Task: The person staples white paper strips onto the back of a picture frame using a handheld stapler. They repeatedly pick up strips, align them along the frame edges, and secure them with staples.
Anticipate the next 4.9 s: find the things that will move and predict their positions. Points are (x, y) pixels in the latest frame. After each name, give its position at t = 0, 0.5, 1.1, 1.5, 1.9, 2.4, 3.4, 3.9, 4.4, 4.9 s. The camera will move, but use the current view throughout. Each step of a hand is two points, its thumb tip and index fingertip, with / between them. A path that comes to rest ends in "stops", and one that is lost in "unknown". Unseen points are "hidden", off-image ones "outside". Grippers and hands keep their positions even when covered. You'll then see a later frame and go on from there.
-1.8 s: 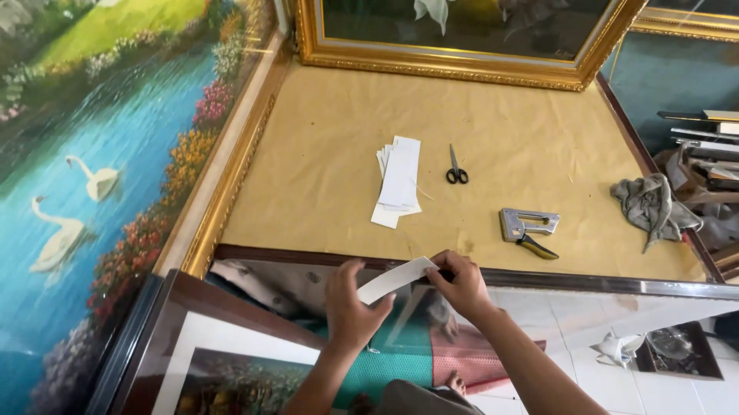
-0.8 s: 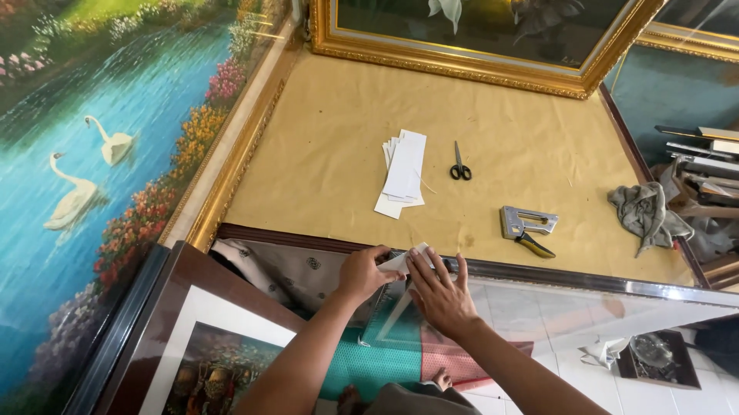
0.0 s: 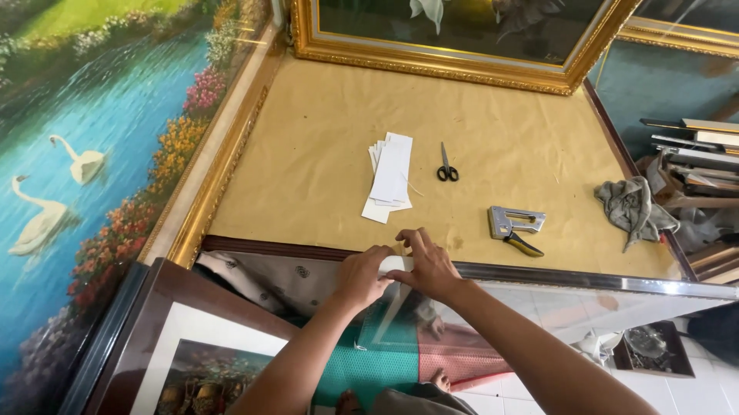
silver staple gun: (515, 225) (517, 222) (478, 296) (486, 368) (473, 391) (471, 407) (447, 403) (479, 222) (493, 220) (493, 220)
white paper strip: (395, 264) (399, 272) (406, 344) (405, 385) outside outside outside (394, 344) (389, 304) (362, 314)
black picture frame with glass: (543, 317) (564, 314) (550, 365) (552, 401) outside outside outside (601, 373) (590, 346) (535, 346)
left hand: (393, 280)/(393, 256) (390, 288)/(395, 265) (396, 360)/(400, 339) (391, 397)/(399, 378) outside/(400, 404) outside outside (388, 362)/(391, 331) (400, 317)/(389, 283) (355, 310)/(350, 312)
right hand: (387, 275)/(398, 239) (501, 256)/(501, 220) (463, 293)/(452, 296) (445, 343)/(453, 367) (441, 380)/(446, 386) (455, 407)/(445, 400) outside/(447, 411) (480, 246)/(483, 222) (387, 297)/(388, 287) (351, 296)/(371, 291)

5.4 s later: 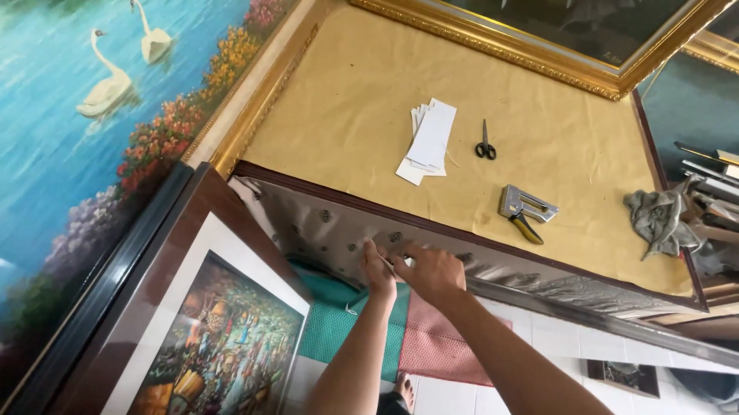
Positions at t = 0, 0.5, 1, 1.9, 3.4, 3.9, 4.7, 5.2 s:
silver staple gun: (525, 207) (525, 207) (525, 207) (525, 207) (403, 360) (420, 351) (394, 362) (439, 308)
white paper strip: (390, 262) (395, 277) (390, 263) (404, 309) (377, 397) (375, 397) (368, 399) (375, 378)
black picture frame with glass: (560, 317) (554, 330) (556, 321) (585, 370) outside outside outside (477, 403)
left hand: (368, 237)/(374, 262) (401, 239)/(394, 265) (387, 301)/(388, 271) (372, 306)/(395, 302) (355, 392)/(373, 382) (353, 394)/(368, 380) (333, 403)/(332, 390) (352, 374)/(366, 362)
right hand: (391, 260)/(404, 259) (383, 281)/(395, 278) (392, 267)/(400, 263) (401, 279)/(398, 277) (393, 332)/(405, 351) (430, 350)/(429, 363) (372, 344)/(398, 349) (436, 316)/(446, 326)

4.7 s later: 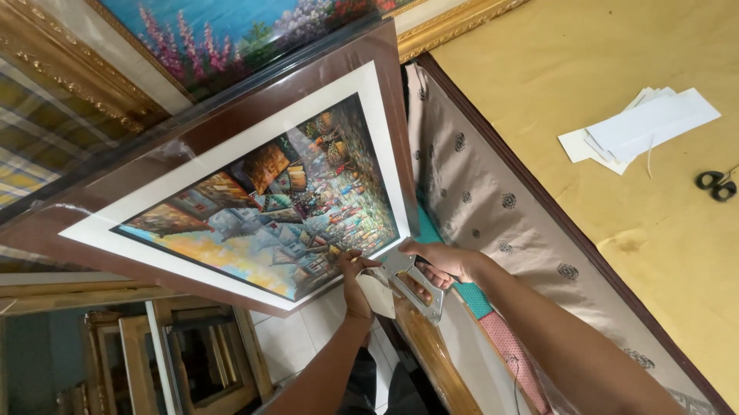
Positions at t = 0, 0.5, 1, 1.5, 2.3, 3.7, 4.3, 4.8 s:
silver staple gun: (412, 282) (479, 269) (679, 270) (711, 297) stops
white paper strip: (376, 293) (391, 282) (449, 233) (521, 173) (530, 164) (566, 249) stops
white paper strip: (655, 124) (655, 124) (655, 124) (655, 124) (717, 137) outside outside outside
black picture frame with glass: (433, 375) (445, 369) (622, 398) (649, 355) (701, 366) (635, 395) outside outside
left hand: (349, 261)/(356, 254) (374, 252)/(389, 255) (521, 213)/(524, 212) (594, 205)/(552, 213) (604, 214)/(581, 208) outside outside outside
right hand: (404, 248)/(421, 272) (464, 259)/(470, 281) (656, 287)/(692, 275) (626, 187)/(637, 175) outside outside outside outside

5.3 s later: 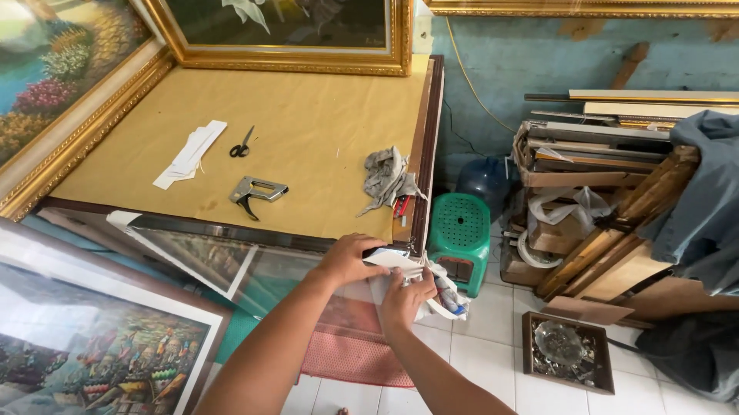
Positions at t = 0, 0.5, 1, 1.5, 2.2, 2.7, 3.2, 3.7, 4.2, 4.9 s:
silver staple gun: (256, 193) (256, 193) (256, 193) (256, 193) (252, 193) (316, 198) (433, 314) (437, 408) outside (429, 405)
white paper strip: (394, 261) (389, 267) (398, 278) (390, 292) (391, 293) (391, 294) (385, 348) outside outside outside
black picture frame with glass: (260, 267) (255, 273) (248, 278) (238, 283) (242, 272) (242, 276) (215, 318) (219, 375) (225, 384) (218, 391)
left hand: (386, 273)/(387, 247) (386, 276)/(379, 258) (385, 293)/(401, 262) (382, 300)/(392, 280) (391, 287)/(402, 269) (376, 300)/(397, 286) (373, 358)/(392, 333) outside/(386, 397) outside/(388, 403) outside/(370, 413)
right hand: (395, 272)/(426, 270) (395, 281)/(413, 263) (396, 299)/(417, 262) (404, 309)/(388, 256) (232, 215)/(247, 186) (308, 192)/(312, 197) (429, 279)/(432, 302) (430, 372)/(427, 401) (423, 387)/outside (419, 371)/(426, 395)

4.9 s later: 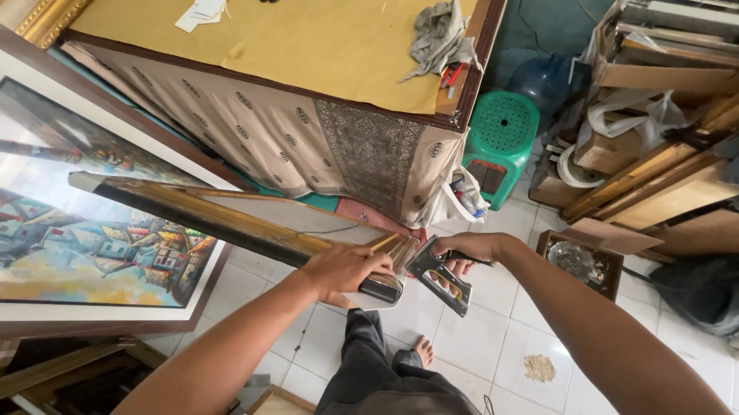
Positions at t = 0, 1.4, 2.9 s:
silver staple gun: (440, 276) (427, 92) (408, 61)
white paper strip: (375, 302) (415, 200) (433, 121)
black picture frame with glass: (242, 225) (252, 154) (278, 116)
left hand: (354, 311)/(384, 269) (403, 206)/(416, 182) (428, 106)/(408, 117)
right hand: (436, 245)/(438, 267) (418, 123)/(431, 92) (451, 132)/(446, 143)

